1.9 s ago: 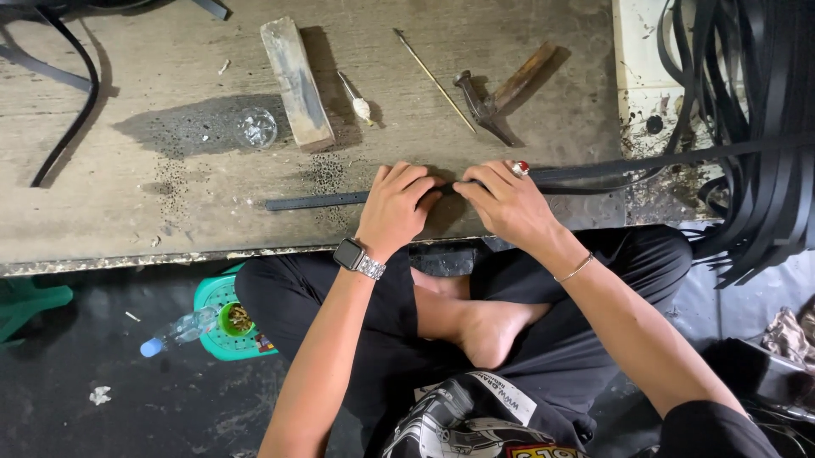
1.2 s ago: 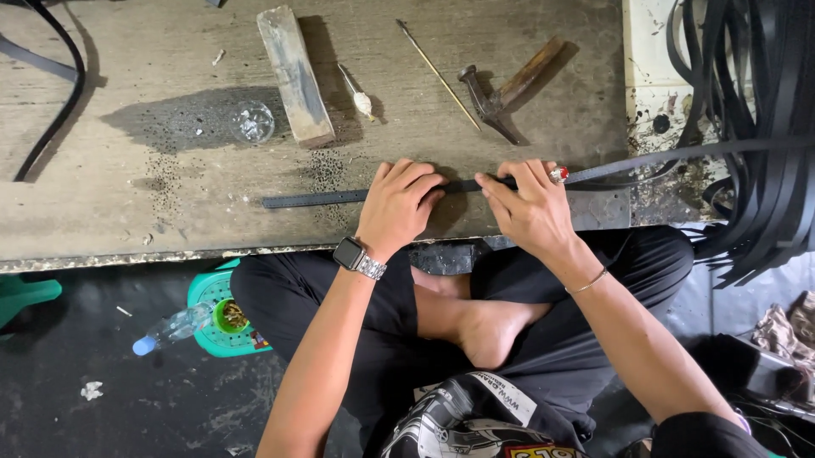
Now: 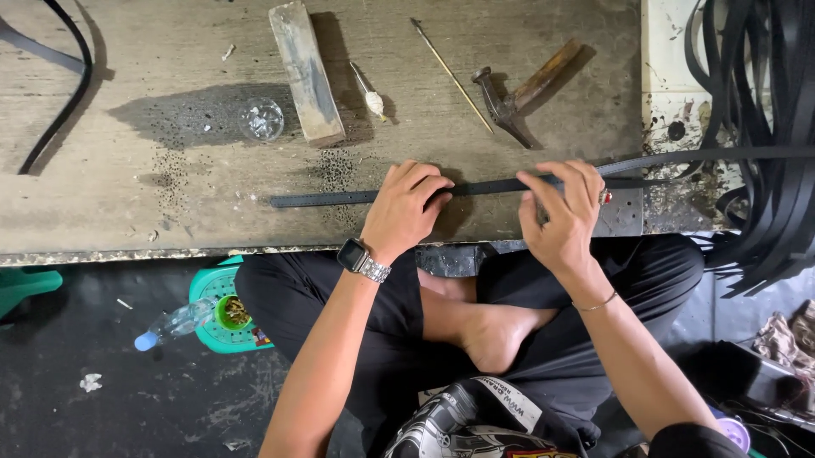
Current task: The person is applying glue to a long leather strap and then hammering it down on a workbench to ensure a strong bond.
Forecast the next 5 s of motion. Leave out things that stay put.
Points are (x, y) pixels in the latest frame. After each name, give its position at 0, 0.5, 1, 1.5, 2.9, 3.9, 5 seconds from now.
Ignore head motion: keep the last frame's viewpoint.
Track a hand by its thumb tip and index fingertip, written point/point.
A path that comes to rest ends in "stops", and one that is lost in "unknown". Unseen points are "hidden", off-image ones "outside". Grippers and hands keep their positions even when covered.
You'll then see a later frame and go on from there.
black leather strap with holes: (604, 169) (589, 172) (590, 174) (586, 175) (582, 179) (586, 176) (592, 171)
thin wooden stick brush: (452, 75) (444, 70) (452, 72) (523, 132) (542, 168) (553, 155) (566, 179)
right hand: (530, 187)/(517, 174) (474, 114)/(477, 108) (477, 117)/(481, 116) (475, 179)/(471, 170) (489, 183)/(489, 186) (499, 181)/(498, 185) (517, 182)/(508, 184)

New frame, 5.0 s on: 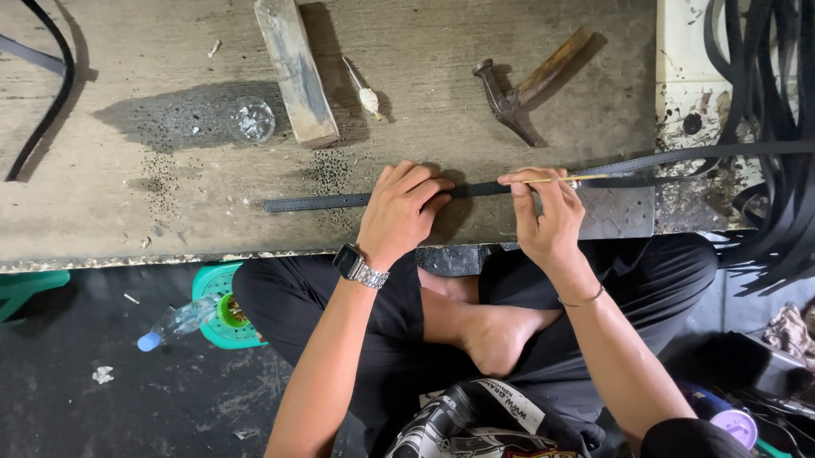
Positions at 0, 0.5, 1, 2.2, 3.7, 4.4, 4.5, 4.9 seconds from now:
black leather strap with holes: (596, 169) (596, 172) (593, 171) (614, 162) (593, 153) stops
plain black leather strap: (605, 183) (605, 183) (605, 183) (605, 183) (557, 192) (565, 161) (582, 170) (553, 109)
thin wooden stick brush: (568, 178) (560, 176) (553, 170) (618, 162) (326, 83) stops
left hand: (454, 188)/(451, 187) (453, 189)/(450, 187) (454, 188)/(449, 188) (450, 171)/(451, 165) (366, 197)/(362, 192) (450, 243)/(445, 237) (456, 244)/(455, 239) (470, 247)/(468, 239)
right hand: (517, 180)/(507, 181) (504, 183)/(498, 181) (502, 181)/(498, 183) (562, 169)/(547, 173) (350, 141)/(361, 106) (529, 215)/(504, 203) (555, 212)/(533, 202) (522, 151)/(503, 149)

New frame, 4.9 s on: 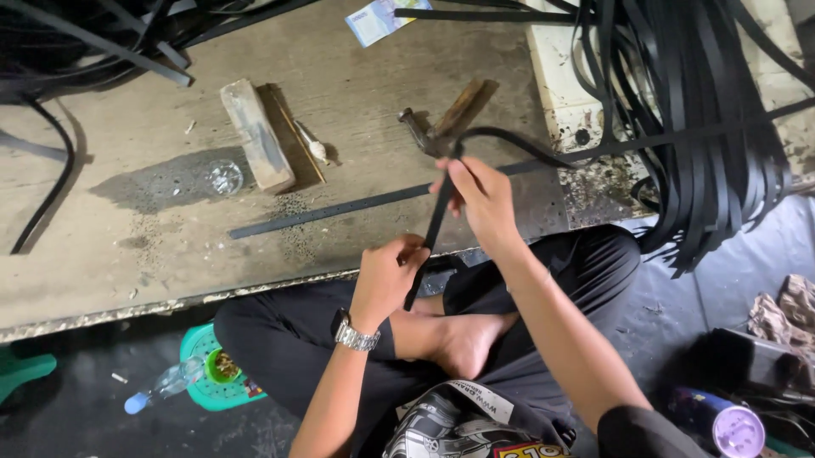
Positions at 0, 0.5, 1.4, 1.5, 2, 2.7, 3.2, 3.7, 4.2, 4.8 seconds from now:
plain black leather strap: (478, 131) (402, 113) (397, 103) (394, 105) (394, 107) (392, 95) (389, 88) (394, 96) stops
metal punch with white wrapped grip: (315, 145) (315, 145) (315, 145) (315, 145) (305, 130) (350, 184) (344, 183) (329, 186) (335, 187) (367, 191)
left hand: (427, 251)/(426, 246) (401, 208)/(391, 205) (332, 187)/(334, 187) (319, 178)/(319, 175) (324, 150)/(322, 136) (359, 188)/(353, 172) (350, 184)/(340, 169) (323, 182)/(322, 170) (332, 184)/(331, 172) (364, 192)/(370, 177)
right hand: (455, 164)/(441, 165) (382, 166)/(393, 145) (399, 225)/(392, 181) (397, 224)/(389, 182) (398, 238)/(391, 184) (396, 231)/(389, 184) (391, 235)/(388, 177) (396, 231)/(392, 194) (388, 236)/(387, 188) (399, 238)/(386, 189)

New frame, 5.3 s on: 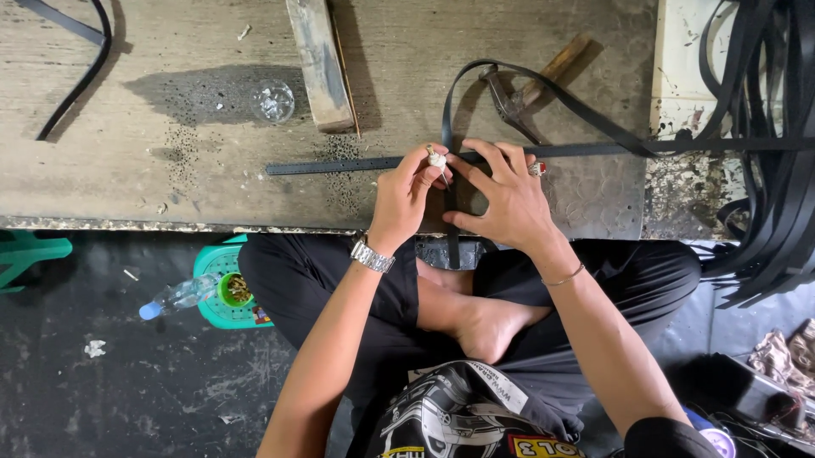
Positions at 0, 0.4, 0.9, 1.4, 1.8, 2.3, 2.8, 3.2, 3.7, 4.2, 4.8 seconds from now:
metal punch with white wrapped grip: (438, 163) (439, 165) (436, 163) (430, 161) (436, 165) (444, 168) (448, 175) (448, 174) (448, 171) (452, 175) (453, 183)
hammer with wooden handle: (530, 90) (530, 90) (530, 90) (530, 90) (530, 90) (530, 90) (530, 90) (528, 96) (518, 138) (521, 150) (506, 194)
left hand: (437, 164)/(445, 150) (446, 169)/(444, 152) (446, 164)/(444, 143) (438, 161)/(434, 148) (444, 166)/(441, 151) (451, 174)/(449, 156) (458, 182)/(458, 166) (457, 178)/(456, 165) (458, 177)/(455, 163) (460, 178)/(460, 166) (458, 180)/(463, 164)
right hand: (450, 219)/(450, 159) (448, 218)/(448, 158) (449, 219)/(451, 163) (450, 219)/(448, 158) (451, 217)/(450, 161) (447, 217)/(450, 159) (503, 148)/(505, 125) (514, 131)/(522, 123) (535, 158)/(514, 151) (532, 140)/(528, 129) (493, 215)/(512, 185)

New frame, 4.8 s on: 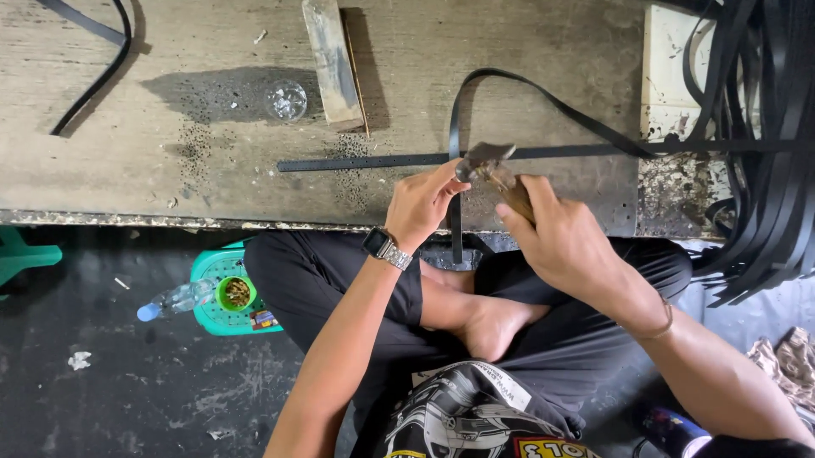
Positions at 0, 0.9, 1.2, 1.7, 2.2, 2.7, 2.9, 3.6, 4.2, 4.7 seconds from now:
metal punch with white wrapped grip: (457, 181) (458, 177) (418, 150) (441, 161) (443, 161) (449, 168) (452, 171) (461, 177) (458, 174) (418, 152)
hammer with wooden handle: (509, 188) (531, 126) (531, 126) (531, 126) (531, 126) (531, 126) (531, 126) (516, 179) (526, 124) (528, 126)
left hand: (462, 179)/(467, 163) (464, 184)/(465, 171) (415, 146)/(419, 139) (452, 165)/(446, 150) (452, 163)/(449, 150) (457, 172)/(458, 158) (458, 175)/(461, 161) (464, 179)/(466, 168) (463, 177)/(463, 167) (414, 149)/(419, 140)
right hand: (496, 210)/(513, 182) (490, 182)/(483, 149) (448, 209)/(456, 171) (450, 220)/(458, 175) (451, 221)/(458, 177) (452, 218)/(460, 175) (521, 151)/(546, 113) (508, 209)/(534, 202) (524, 142)/(545, 128) (447, 208)/(455, 169)

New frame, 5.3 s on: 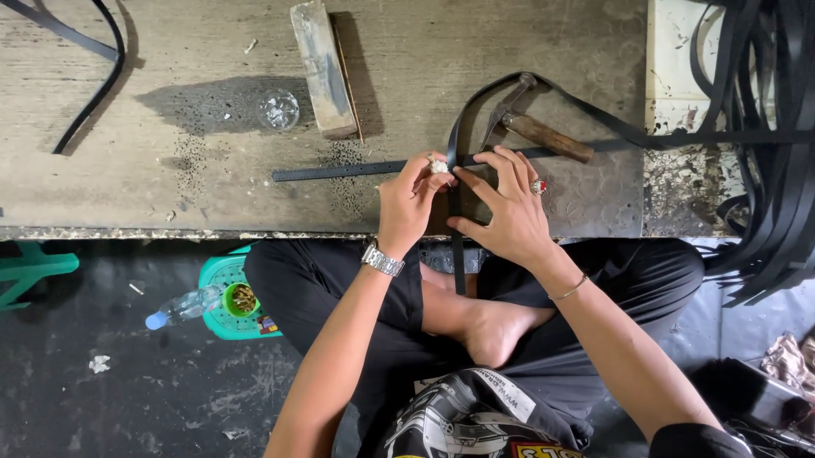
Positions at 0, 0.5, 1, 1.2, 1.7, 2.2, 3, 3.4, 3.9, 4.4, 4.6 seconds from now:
plain black leather strap: (494, 84) (494, 84) (498, 83) (498, 83) (498, 83) (498, 83) (496, 92) (493, 97) stops
metal punch with white wrapped grip: (441, 168) (443, 169) (451, 175) (455, 177) (459, 184) (467, 180) (420, 158) (440, 165) stops
hammer with wooden handle: (532, 130) (532, 130) (532, 130) (531, 128) (512, 192) (549, 163) (542, 134) stops
left hand: (449, 171)/(445, 158) (452, 174)/(449, 159) (456, 179)/(459, 164) (459, 181)/(463, 166) (466, 186)/(472, 173) (467, 187)/(472, 170) (419, 155)/(422, 145) (446, 169)/(446, 156) (447, 169)/(446, 154) (453, 172)/(451, 159) (453, 173)/(453, 158)
right hand: (447, 225)/(457, 171) (447, 226)/(456, 173) (493, 183)/(494, 150) (531, 148)/(548, 122) (503, 212)/(524, 196) (536, 187)/(557, 173) (449, 214)/(459, 172) stops

